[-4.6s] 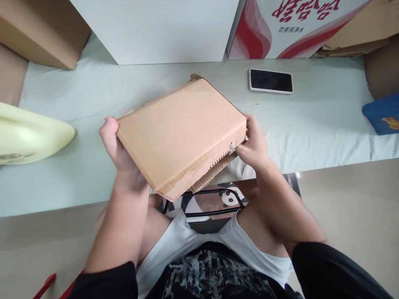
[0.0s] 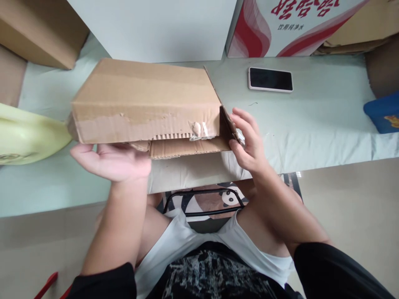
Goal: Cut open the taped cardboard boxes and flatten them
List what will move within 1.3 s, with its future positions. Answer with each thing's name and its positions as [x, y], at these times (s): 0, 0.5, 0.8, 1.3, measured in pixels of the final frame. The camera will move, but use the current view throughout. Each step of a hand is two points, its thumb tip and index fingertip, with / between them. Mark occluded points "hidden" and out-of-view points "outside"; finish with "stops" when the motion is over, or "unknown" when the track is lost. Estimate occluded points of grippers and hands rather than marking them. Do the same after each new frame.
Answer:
small brown cardboard box: [153, 106] [132, 103] [131, 96] [140, 85]
left hand: [87, 134]/[99, 112] [14, 161]/[48, 82] [56, 173]/[47, 82] [106, 122]/[103, 109]
right hand: [231, 140]/[223, 119] [207, 163]/[197, 145] [209, 155]/[199, 139] [228, 133]/[222, 122]

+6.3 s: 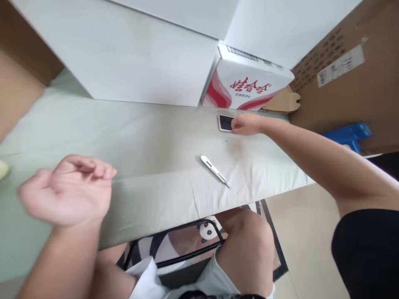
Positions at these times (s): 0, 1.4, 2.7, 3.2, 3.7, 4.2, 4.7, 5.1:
small brown cardboard box: hidden outside [114, 226] [130, 211] [135, 134] [158, 152] stops
white utility knife: [214, 170] [214, 170] [214, 170] [214, 170] [214, 170] [214, 170] [213, 168] [265, 156]
right hand: [234, 132]/[233, 133] [34, 96]/[30, 107] [174, 229]/[168, 240] [190, 230]/[176, 199] [191, 230]/[184, 183] [195, 197]/[182, 196] [208, 171]/[210, 167] [259, 157]/[261, 158]

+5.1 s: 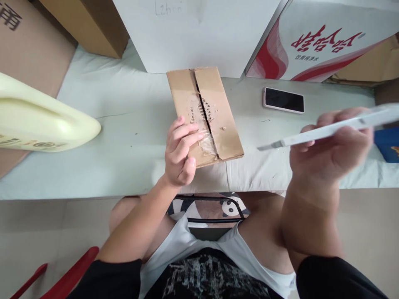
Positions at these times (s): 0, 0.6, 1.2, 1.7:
white utility knife: [330, 130] [293, 179] [270, 184] [264, 188]
left hand: [193, 159]/[207, 139] [205, 166]/[216, 142] stops
right hand: [324, 128]/[327, 129] [276, 171]/[260, 172] [260, 180]/[245, 180] [247, 174]/[237, 182]

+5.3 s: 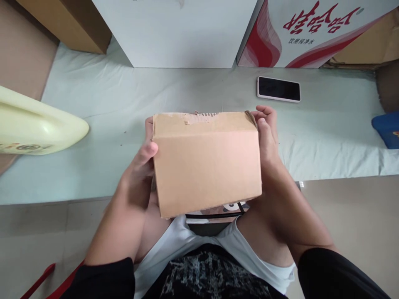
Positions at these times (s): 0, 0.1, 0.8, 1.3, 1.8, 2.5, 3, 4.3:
small brown cardboard box: [207, 162] [205, 158] [190, 134] [187, 122] [185, 104] [190, 116] [171, 128] [229, 56]
right hand: [257, 121]/[254, 109] [254, 122]/[253, 112] [228, 143]/[231, 122] [247, 129]/[253, 117] [199, 162]/[202, 148] [200, 165]/[199, 164] [220, 143]/[224, 116] [315, 105]/[305, 114]

